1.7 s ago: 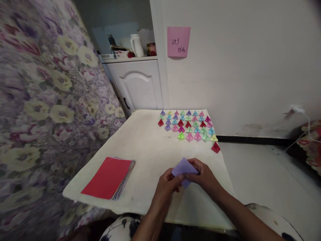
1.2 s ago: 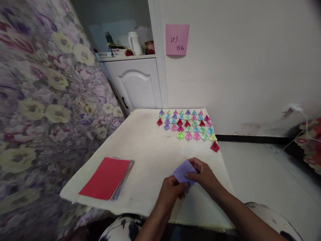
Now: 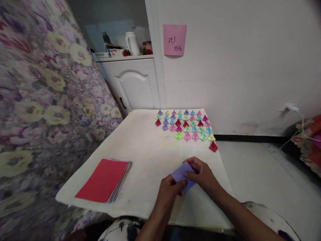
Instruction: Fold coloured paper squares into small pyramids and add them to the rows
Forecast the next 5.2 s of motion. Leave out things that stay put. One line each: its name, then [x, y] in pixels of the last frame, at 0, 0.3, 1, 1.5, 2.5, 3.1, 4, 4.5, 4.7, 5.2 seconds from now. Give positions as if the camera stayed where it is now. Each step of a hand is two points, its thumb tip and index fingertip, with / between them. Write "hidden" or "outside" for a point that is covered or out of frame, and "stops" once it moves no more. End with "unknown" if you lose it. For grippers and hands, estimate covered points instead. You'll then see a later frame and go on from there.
purple origami paper: [184, 175] [184, 176] [177, 165] [179, 164] [181, 166] [181, 166] [179, 164] [180, 165] stops
left hand: [187, 181]/[187, 181] [187, 182]/[187, 181] [178, 168]/[178, 164] [181, 169]/[180, 165] [184, 172]/[183, 166] [184, 171]/[183, 165] [184, 171]/[184, 165] [184, 172]/[184, 166] [184, 171]/[185, 166] [182, 169]/[184, 165]
right hand: [185, 175]/[185, 166] [186, 172]/[187, 163] [188, 169]/[187, 156] [190, 166]/[187, 158] [192, 167]/[190, 162] [191, 168]/[192, 165] [191, 169]/[189, 169] [190, 169]/[189, 164] [190, 172]/[187, 168] [186, 170]/[182, 168]

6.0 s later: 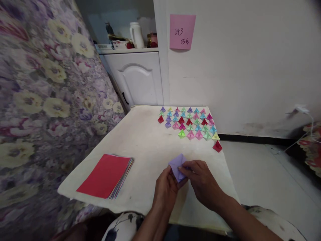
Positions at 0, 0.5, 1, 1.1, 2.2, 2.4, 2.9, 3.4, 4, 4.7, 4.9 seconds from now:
purple origami paper: [178, 167] [178, 165] [185, 168] [185, 169] [184, 166] [183, 167] [190, 173] [192, 177] [191, 181] [186, 176] [187, 175]
left hand: [173, 165]/[179, 162] [179, 167]/[181, 164] [182, 168]/[184, 167] [181, 167]/[183, 167] [187, 172]/[187, 169] [185, 171]/[186, 168] [193, 177]/[193, 171] [193, 178]/[190, 174] [192, 180]/[185, 176] [184, 172]/[182, 174] [184, 171]/[184, 169]
right hand: [191, 176]/[178, 168] [191, 178]/[179, 175] [186, 175]/[186, 166] [187, 176]/[186, 166] [190, 170]/[191, 163] [189, 171]/[189, 166] [191, 165]/[192, 170] [190, 170]/[192, 174] [188, 175]/[183, 173] [186, 174]/[189, 177] [188, 172]/[191, 175]

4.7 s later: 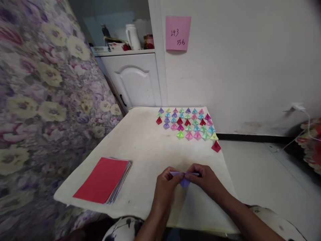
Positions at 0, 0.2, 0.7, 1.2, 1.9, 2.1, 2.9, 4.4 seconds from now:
purple origami paper: [185, 177] [186, 177] [186, 176] [185, 174] [182, 173] [180, 174] [183, 174] [186, 170]
left hand: [183, 174]/[181, 175] [182, 172]/[182, 171] [180, 170]/[181, 178] [187, 175]/[186, 178] [187, 175]/[187, 177] [187, 176]/[187, 177] [186, 179]/[188, 177] [184, 172]/[183, 176]
right hand: [185, 176]/[188, 178] [187, 174]/[190, 177] [188, 172]/[191, 175] [188, 173]/[191, 176] [192, 172]/[187, 169] [193, 171]/[186, 170] [189, 178]/[182, 176] [190, 174]/[188, 154]

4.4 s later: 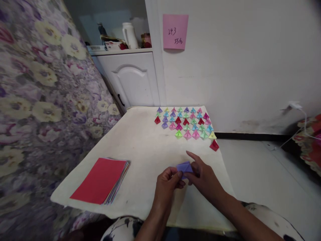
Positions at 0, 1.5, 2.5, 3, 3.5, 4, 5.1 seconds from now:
left hand: [182, 172]/[181, 175] [189, 178]/[187, 182] [184, 175]/[185, 180] [185, 176]/[185, 179] [184, 174]/[185, 177] [186, 176]/[186, 178] [177, 170]/[186, 180]
right hand: [188, 174]/[186, 154] [185, 171]/[192, 177] [188, 169]/[187, 166] [186, 172]/[187, 171] [187, 175]/[186, 173] [186, 173]/[188, 175] [189, 173]/[182, 173]

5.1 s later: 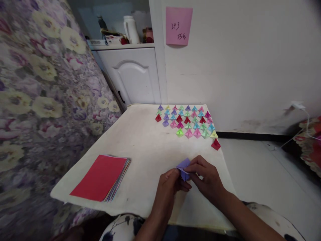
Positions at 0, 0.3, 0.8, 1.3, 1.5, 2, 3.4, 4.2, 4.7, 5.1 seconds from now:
purple origami paper: [184, 168] [181, 167] [178, 164] [185, 166] [184, 167] [187, 173] [187, 178] [185, 172] stops
left hand: [179, 169]/[188, 178] [176, 169]/[186, 177] [175, 166]/[182, 172] [185, 171]/[187, 177] [185, 172]/[185, 176] [185, 173]/[184, 179] [187, 177]/[185, 175] [183, 172]/[182, 171] [182, 171]/[182, 169] [181, 171]/[179, 165]
right hand: [191, 171]/[184, 172] [191, 175]/[180, 171] [191, 178]/[178, 174] [188, 169]/[187, 160] [187, 171]/[186, 164] [189, 165]/[190, 170] [186, 176]/[188, 175] [186, 172]/[189, 174] [188, 170]/[188, 166] [187, 169]/[187, 168]

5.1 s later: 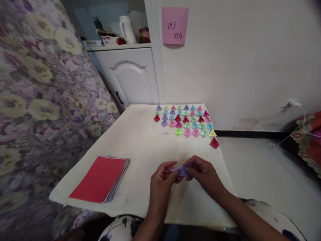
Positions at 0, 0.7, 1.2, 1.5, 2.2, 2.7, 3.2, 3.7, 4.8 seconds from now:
left hand: [179, 171]/[177, 165] [183, 171]/[182, 174] [182, 173]/[183, 175] [183, 174]/[185, 175] [179, 169]/[183, 164] [182, 171]/[182, 170] [181, 170]/[181, 170] [186, 173]/[186, 173] [183, 172]/[185, 179]
right hand: [186, 169]/[186, 167] [188, 171]/[181, 170] [188, 172]/[184, 172] [187, 175]/[181, 173] [185, 173]/[185, 178] [185, 174]/[184, 177] [186, 173]/[184, 157] [187, 169]/[186, 169] [187, 168]/[185, 166]

